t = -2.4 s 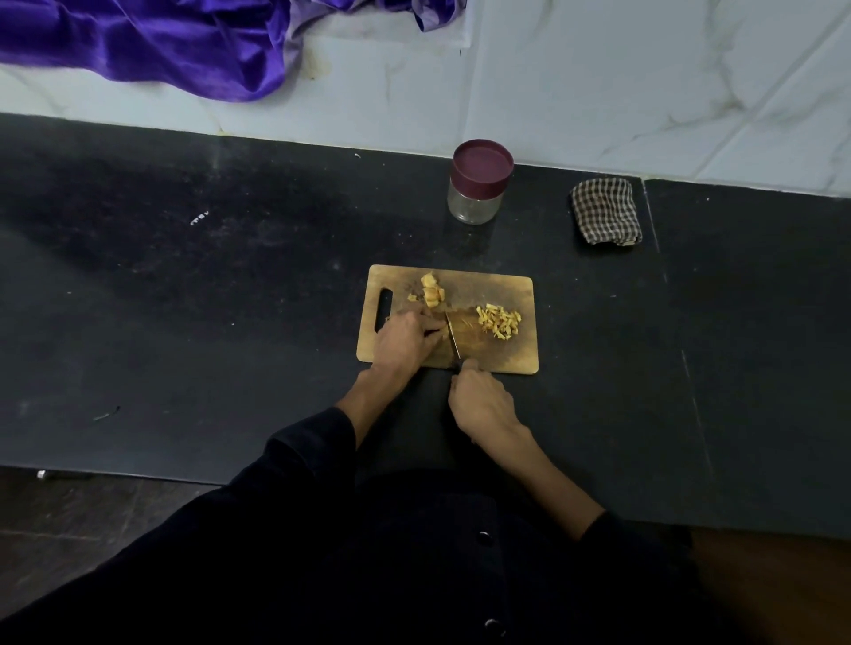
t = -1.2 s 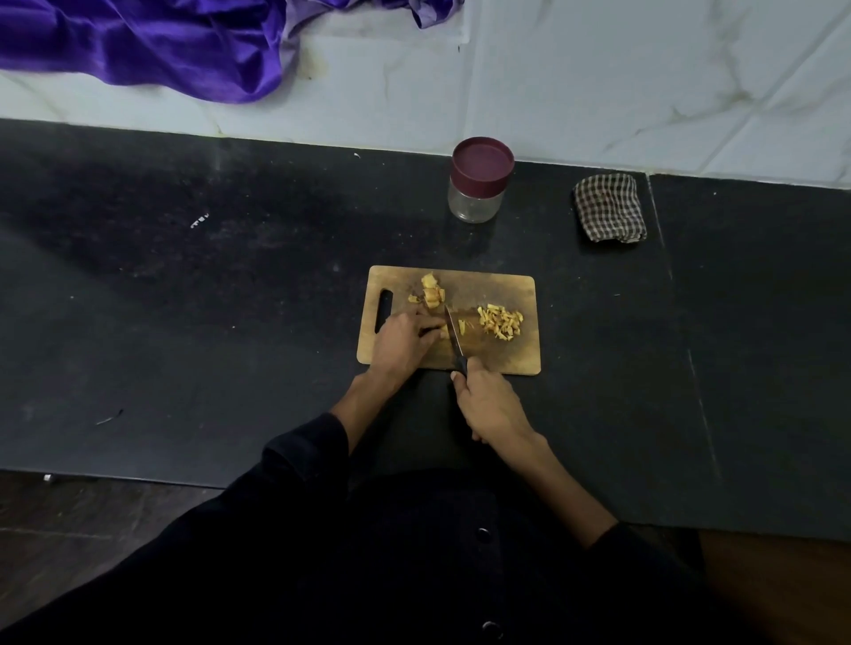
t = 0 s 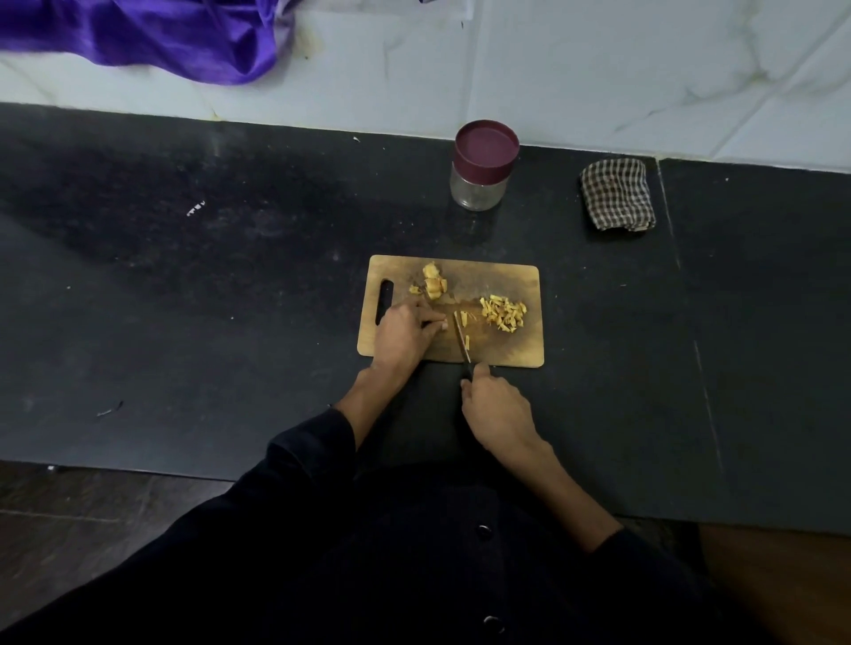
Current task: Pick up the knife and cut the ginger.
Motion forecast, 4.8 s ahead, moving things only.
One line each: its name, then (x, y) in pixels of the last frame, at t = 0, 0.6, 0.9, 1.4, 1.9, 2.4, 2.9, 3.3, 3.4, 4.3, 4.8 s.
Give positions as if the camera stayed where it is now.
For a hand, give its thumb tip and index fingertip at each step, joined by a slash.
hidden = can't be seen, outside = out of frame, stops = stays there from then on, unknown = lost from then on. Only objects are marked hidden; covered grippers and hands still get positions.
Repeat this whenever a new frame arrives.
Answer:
black-handled kitchen knife: (467, 355) (495, 349) (484, 354) (460, 345) (454, 339) (457, 352) (473, 350) (454, 346) (455, 343) (453, 346) (462, 363)
right hand: (466, 375)/(473, 376) (487, 369)/(493, 376) (477, 374)/(485, 383) (455, 368)/(466, 375) (450, 362)/(459, 367) (457, 377)/(463, 379) (466, 369)/(474, 374) (452, 365)/(461, 370) (453, 367)/(462, 370) (454, 370)/(460, 368) (464, 383)/(471, 383)

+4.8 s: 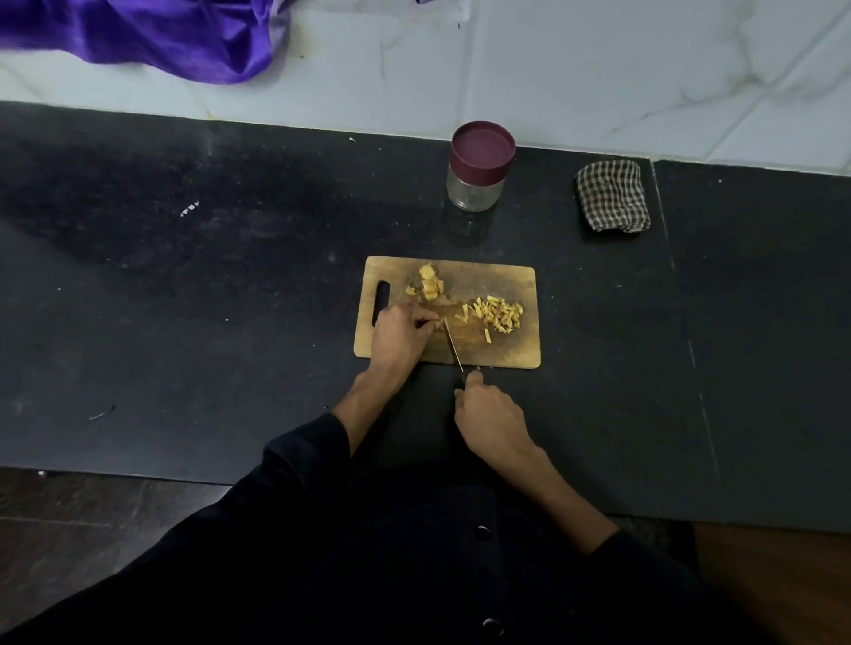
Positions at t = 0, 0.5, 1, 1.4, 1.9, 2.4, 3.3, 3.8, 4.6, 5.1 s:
black-handled kitchen knife: (459, 364) (470, 354) (495, 344) (491, 345) (492, 349) (489, 348) (494, 349) (489, 348) (448, 294) (456, 297)
small ginger slice: (411, 290) (411, 290) (411, 290) (411, 291) (411, 296) (441, 325) (447, 327) (447, 327) (440, 319) (440, 318)
left hand: (434, 322)/(435, 314) (433, 323)/(436, 313) (424, 321)/(430, 315) (412, 298)/(416, 283) (412, 298)/(415, 296) (444, 330)/(446, 325) (443, 296)/(449, 283) (433, 315)/(435, 307) (428, 325)/(435, 313) (429, 328)/(437, 311)
right hand: (461, 384)/(468, 385) (464, 373)/(472, 380) (487, 366)/(492, 374) (482, 367)/(488, 373) (483, 368)/(487, 376) (482, 369)/(488, 376) (485, 367)/(490, 370) (483, 365)/(487, 367) (451, 317)/(459, 312) (456, 319)/(465, 316)

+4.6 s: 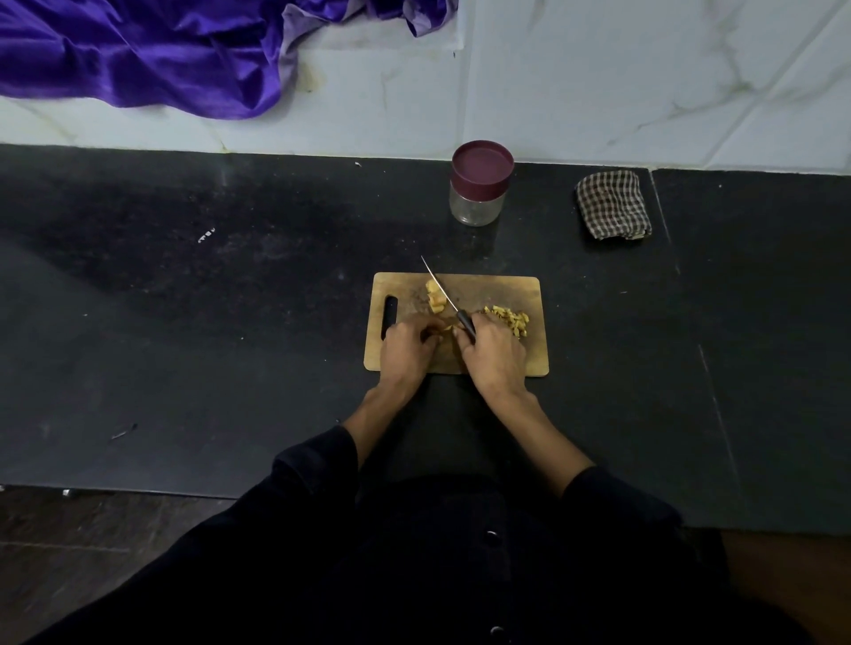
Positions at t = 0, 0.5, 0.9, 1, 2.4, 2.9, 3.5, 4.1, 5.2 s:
black-handled kitchen knife: (453, 306) (462, 308) (476, 306) (472, 308) (488, 330) (489, 332) (485, 335) (475, 342) (462, 348)
left hand: (436, 337)/(442, 325) (437, 339)/(444, 323) (450, 342)/(453, 326) (450, 346)/(452, 324) (472, 335)/(453, 324) (462, 334)/(451, 318) (455, 341)/(449, 325) (447, 344)/(443, 329) (444, 340)/(446, 320)
right hand: (457, 328)/(466, 323) (463, 330)/(472, 327) (475, 330)/(483, 329) (472, 332)/(480, 332) (488, 352)/(489, 360) (489, 354)/(489, 358) (479, 353)/(481, 359) (471, 359)/(473, 364) (457, 364)/(465, 379)

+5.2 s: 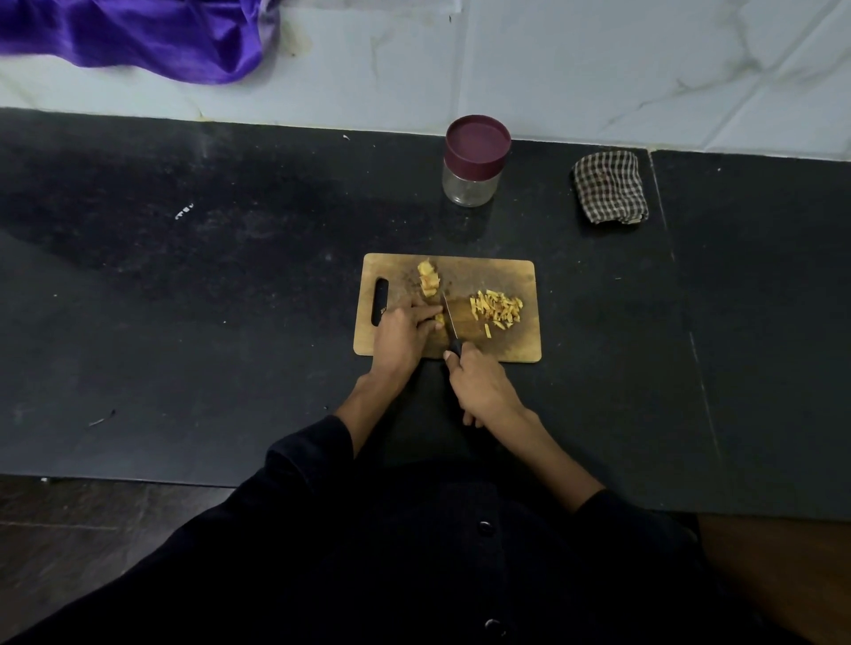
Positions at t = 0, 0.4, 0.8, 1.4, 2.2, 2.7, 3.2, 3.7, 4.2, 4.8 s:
black-handled kitchen knife: (453, 335) (459, 361) (458, 349) (455, 340) (458, 358) (459, 347) (459, 344) (457, 348) (454, 343) (449, 342)
right hand: (448, 351)/(456, 367) (453, 379)/(463, 387) (457, 365)/(467, 375) (449, 358)/(452, 367) (458, 370)/(467, 385) (456, 364)/(461, 374) (458, 361)/(461, 377) (455, 365)/(456, 376) (450, 357)/(455, 372) (441, 360)/(451, 372)

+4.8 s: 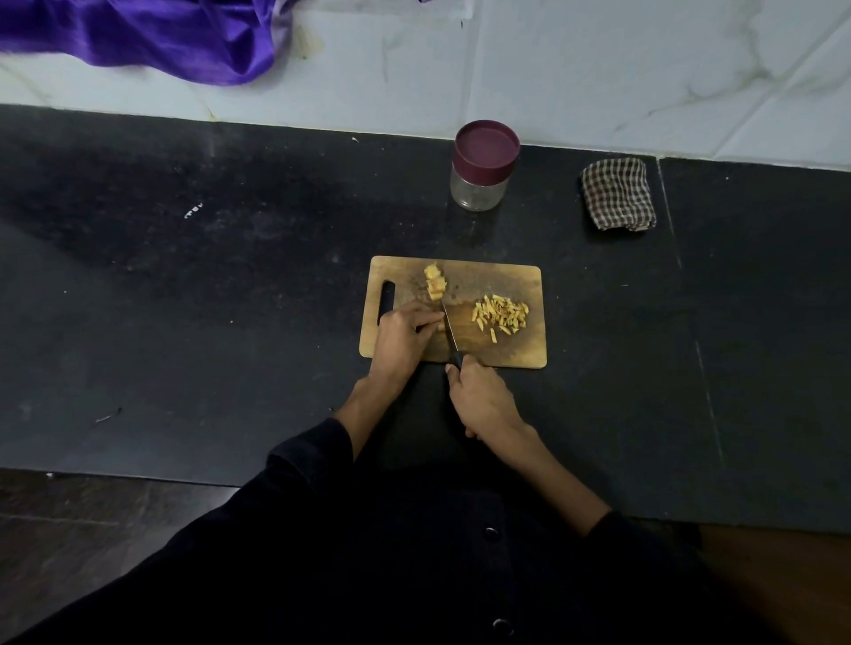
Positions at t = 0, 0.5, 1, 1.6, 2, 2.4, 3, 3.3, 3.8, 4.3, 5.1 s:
black-handled kitchen knife: (455, 346) (483, 352) (456, 348) (454, 355) (462, 358) (460, 349) (457, 348) (453, 349) (459, 358) (470, 349) (491, 343)
left hand: (439, 326)/(442, 312) (439, 326)/(442, 314) (436, 326)/(444, 313) (436, 326)/(440, 313) (437, 327)/(441, 314) (436, 326)/(440, 309) (434, 325)/(438, 317) (435, 326)/(438, 318) (436, 325)/(440, 318) (423, 318)/(425, 297) (423, 309)/(427, 300)
right hand: (447, 364)/(456, 376) (476, 369)/(482, 387) (452, 366)/(451, 375) (446, 373)/(456, 385) (460, 374)/(470, 390) (456, 369)/(459, 380) (451, 365)/(458, 378) (448, 366)/(458, 378) (456, 371)/(465, 385) (465, 367)/(471, 378) (487, 359)/(492, 372)

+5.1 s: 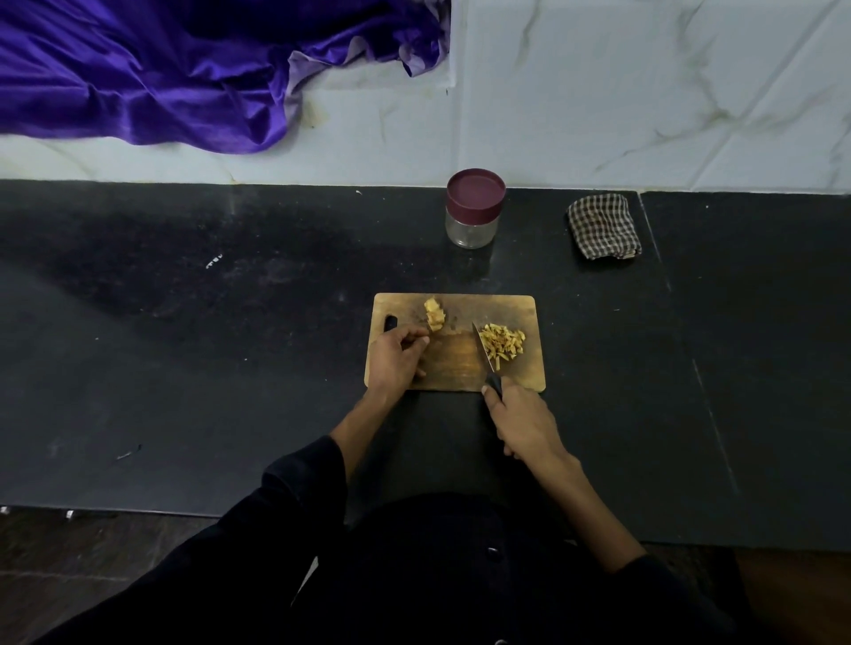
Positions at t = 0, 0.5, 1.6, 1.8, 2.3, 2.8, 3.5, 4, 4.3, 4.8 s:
black-handled kitchen knife: (489, 368) (488, 369) (485, 374) (489, 368) (488, 372) (490, 377) (478, 373) (472, 372) (469, 372) (485, 382)
thick ginger slice: (437, 317) (439, 317) (446, 353) (446, 351) (446, 351) (445, 349) (449, 354) stops
left hand: (423, 339)/(426, 331) (435, 312)/(441, 296) (447, 369)/(443, 343) (452, 361)/(444, 336) (442, 356)/(442, 327) (455, 359)/(448, 337) (449, 361)/(444, 348) stops
right hand: (485, 384)/(492, 397) (482, 386)/(488, 397) (479, 390)/(486, 400) (482, 383)/(488, 395) (480, 388)/(486, 398) (487, 392)/(492, 394) (473, 385)/(478, 400) (465, 386)/(475, 400) (464, 388)/(474, 402) (481, 396)/(490, 407)

